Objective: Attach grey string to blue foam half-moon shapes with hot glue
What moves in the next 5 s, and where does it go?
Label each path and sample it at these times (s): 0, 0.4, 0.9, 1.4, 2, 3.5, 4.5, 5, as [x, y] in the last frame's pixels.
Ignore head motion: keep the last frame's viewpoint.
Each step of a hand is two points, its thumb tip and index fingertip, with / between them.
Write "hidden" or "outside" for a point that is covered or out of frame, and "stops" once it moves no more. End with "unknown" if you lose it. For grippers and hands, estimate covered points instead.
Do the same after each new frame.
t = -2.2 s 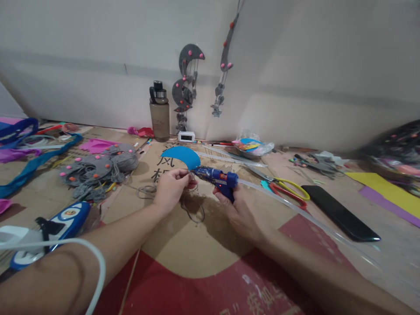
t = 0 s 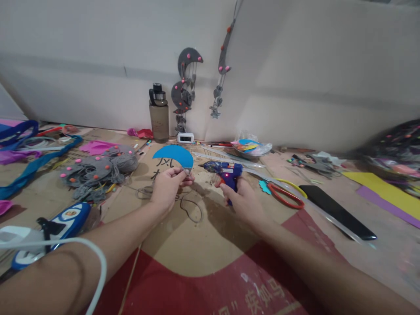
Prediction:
blue hot glue gun: [226, 171] [221, 177] [236, 186] stops
blue foam half-moon: [175, 153] [175, 151] [174, 143] [173, 144] [178, 146] [179, 145] [181, 149] [185, 146]
grey string piece: [188, 206] [188, 205] [185, 195] [184, 191] [186, 191] [189, 191] [189, 196] [190, 198]
left hand: [191, 170]/[190, 173] [191, 169]/[189, 171] [180, 164]/[181, 159] [182, 164]/[183, 163] [183, 165]/[183, 162] [192, 168]/[189, 168] [190, 167]/[188, 170] [195, 175]/[188, 167]
right hand: [222, 182]/[221, 181] [223, 171]/[229, 175] [178, 171]/[189, 163] [187, 171]/[185, 174] [192, 170]/[185, 171] [198, 164]/[195, 172] [194, 167]/[191, 170] [198, 164]/[194, 167]

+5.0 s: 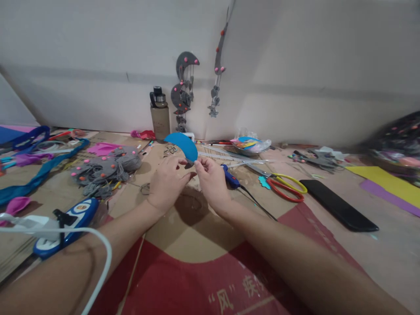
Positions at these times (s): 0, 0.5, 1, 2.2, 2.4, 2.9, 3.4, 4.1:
blue hot glue gun: [229, 176] [229, 176] [229, 176] [220, 168] [224, 161] [208, 148] [192, 161] [194, 164]
blue foam half-moon: [184, 144] [194, 148] [193, 150] [184, 149] [186, 148] [179, 155] [185, 153] [186, 154]
left hand: [193, 171]/[187, 164] [188, 166]/[186, 166] [181, 164]/[180, 163] [175, 161]/[175, 160] [176, 159]/[176, 159] [177, 164]/[176, 163] [179, 164]/[178, 165] [180, 165]/[179, 166]
right hand: [196, 160]/[193, 163] [192, 165]/[185, 163] [191, 172]/[181, 165] [223, 179]/[227, 178] [223, 172]/[225, 172] [205, 167]/[204, 156] [198, 175]/[197, 165] [199, 176]/[198, 168]

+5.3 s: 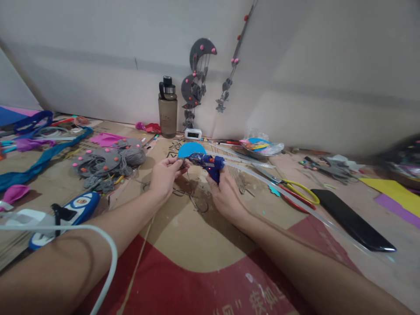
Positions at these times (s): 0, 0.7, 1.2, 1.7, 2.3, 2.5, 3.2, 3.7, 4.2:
blue hot glue gun: [209, 164] [219, 168] [239, 176] stops
blue foam half-moon: [191, 149] [196, 143] [200, 143] [204, 147] [207, 148] [209, 149] [211, 161] [193, 161] [188, 144]
grey string piece: [194, 194] [190, 191] [192, 193] [193, 189] [195, 192] [197, 191] [203, 195] [201, 192] [196, 191]
left hand: [185, 159]/[185, 161] [186, 155]/[184, 155] [185, 154]/[187, 152] [190, 155]/[188, 156] [194, 158]/[193, 157] [194, 158]/[193, 158] [191, 165]/[193, 167] [200, 171]/[198, 165] [195, 166]/[193, 168]
right hand: [209, 176]/[209, 165] [223, 164]/[225, 167] [187, 156]/[190, 155] [196, 157]/[193, 161] [200, 157]/[198, 158] [200, 157]/[199, 158] [198, 163]/[194, 157] [197, 163]/[196, 158] [200, 162]/[196, 162]

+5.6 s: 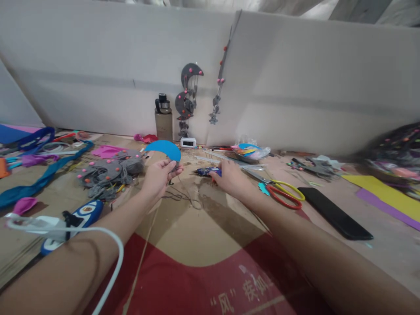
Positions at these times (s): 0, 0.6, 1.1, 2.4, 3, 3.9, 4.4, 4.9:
blue hot glue gun: [211, 172] [211, 157] [206, 166] [203, 171] [208, 167] [221, 177] stops
grey string piece: [184, 196] [184, 195] [190, 198] [190, 199] [184, 196] [188, 193] [193, 192] [191, 192]
left hand: [176, 162]/[176, 164] [179, 166]/[177, 166] [182, 169]/[179, 170] [182, 168]/[179, 170] [176, 164]/[175, 164] [178, 162]/[178, 164] [183, 163]/[182, 164] [185, 163]/[183, 163]
right hand: [210, 172]/[215, 171] [208, 173]/[211, 165] [204, 176]/[202, 171] [203, 180]/[204, 172] [207, 176]/[208, 170] [181, 162]/[183, 164] [189, 160]/[188, 163] [189, 159]/[187, 160]

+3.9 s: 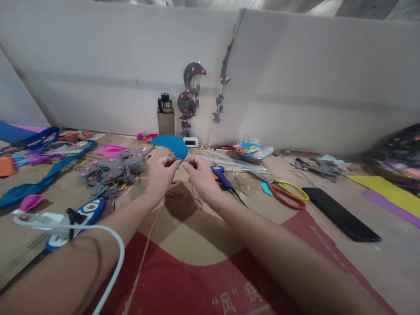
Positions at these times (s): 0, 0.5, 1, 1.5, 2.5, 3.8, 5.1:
blue hot glue gun: [220, 176] [220, 176] [220, 176] [220, 176] [220, 176] [222, 160] [203, 169]
blue foam half-moon: [172, 144] [175, 145] [174, 144] [183, 150] [192, 154] [183, 153] [188, 159]
grey string piece: [190, 192] [195, 192] [193, 191] [190, 192] [184, 189] stops
left hand: [180, 161]/[180, 163] [185, 162]/[184, 163] [187, 162]/[185, 162] [188, 166]/[182, 163] [181, 162]/[179, 162] [176, 161]/[175, 163] [183, 169]/[182, 171]
right hand: [183, 161]/[185, 163] [191, 159]/[190, 162] [191, 158]/[189, 160] [190, 162]/[188, 164] [189, 165]/[187, 167] [219, 171]/[220, 165] [203, 180]/[202, 176]

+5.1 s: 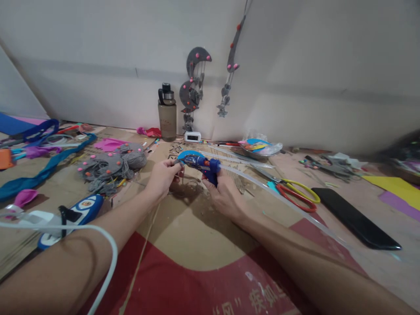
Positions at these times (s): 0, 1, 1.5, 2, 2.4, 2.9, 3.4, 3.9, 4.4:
blue hot glue gun: [205, 166] [206, 166] [218, 168] [227, 170] [233, 173] stops
blue foam half-moon: [190, 155] [189, 153] [181, 146] [183, 142] [187, 145] [192, 147] [194, 147] stops
left hand: [184, 165]/[183, 168] [183, 162]/[181, 166] [173, 156]/[172, 158] [175, 151]/[173, 152] [175, 154]/[175, 152] [182, 156]/[181, 157] [181, 154]/[179, 156] stops

